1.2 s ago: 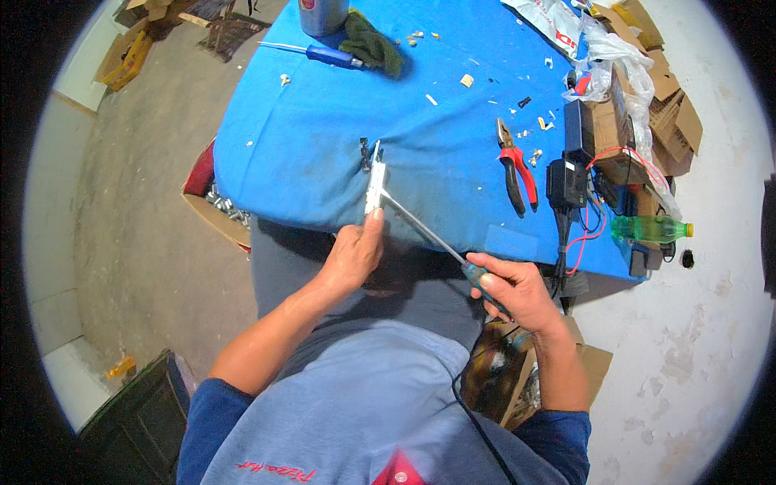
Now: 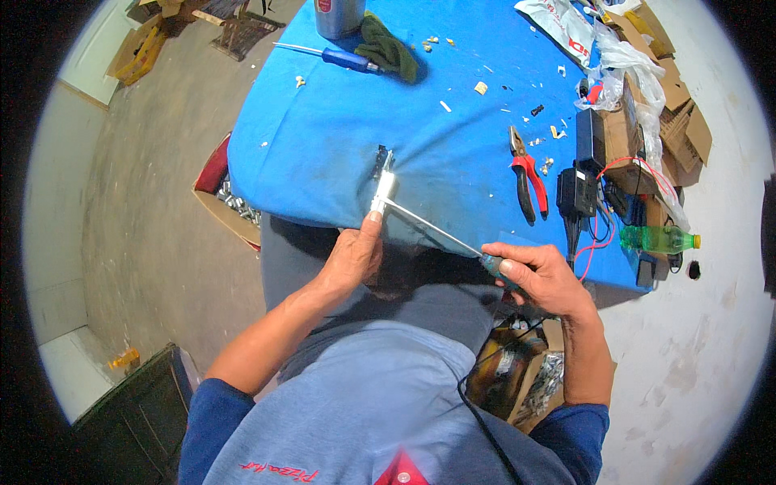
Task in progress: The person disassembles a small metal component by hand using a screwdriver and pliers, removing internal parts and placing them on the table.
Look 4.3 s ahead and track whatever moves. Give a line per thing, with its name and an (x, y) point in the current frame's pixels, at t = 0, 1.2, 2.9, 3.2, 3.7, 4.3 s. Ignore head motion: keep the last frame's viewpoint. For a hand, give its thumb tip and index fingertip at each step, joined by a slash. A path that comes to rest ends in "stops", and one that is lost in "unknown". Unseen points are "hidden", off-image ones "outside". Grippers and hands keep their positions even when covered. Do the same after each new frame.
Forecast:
teal-handled screwdriver: (461, 244) (456, 245) (438, 251) (437, 251) (431, 246) (438, 251)
small silver-white metal component: (384, 189) (377, 190) (369, 191) (369, 188) stops
right hand: (501, 266)/(484, 252) (494, 268)/(479, 251) (467, 279)/(456, 260) (468, 297)/(462, 262) (458, 295)/(457, 260) (471, 292)/(463, 266)

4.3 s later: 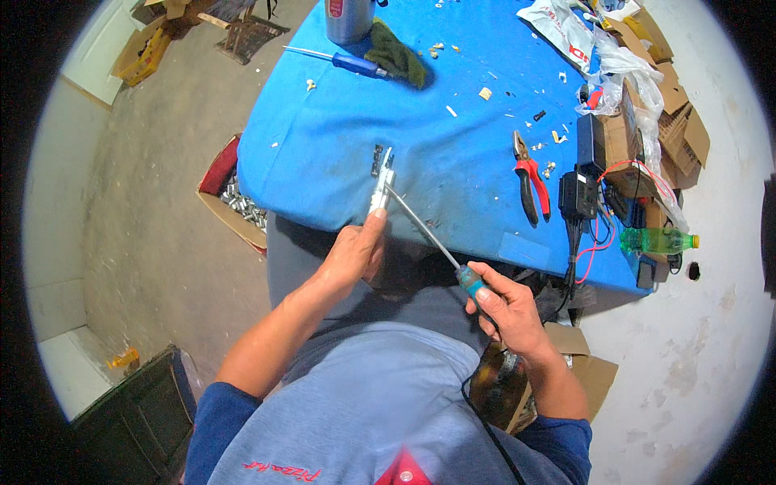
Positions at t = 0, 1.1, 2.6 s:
teal-handled screwdriver: (445, 252) (457, 232) (457, 181)
small silver-white metal component: (382, 187) (384, 176) (419, 234)
left hand: (376, 207)/(366, 259) (379, 195)/(365, 244) (405, 261)/(392, 294)
right hand: (478, 291)/(469, 267) (492, 276)/(477, 247) (444, 219)/(437, 215)

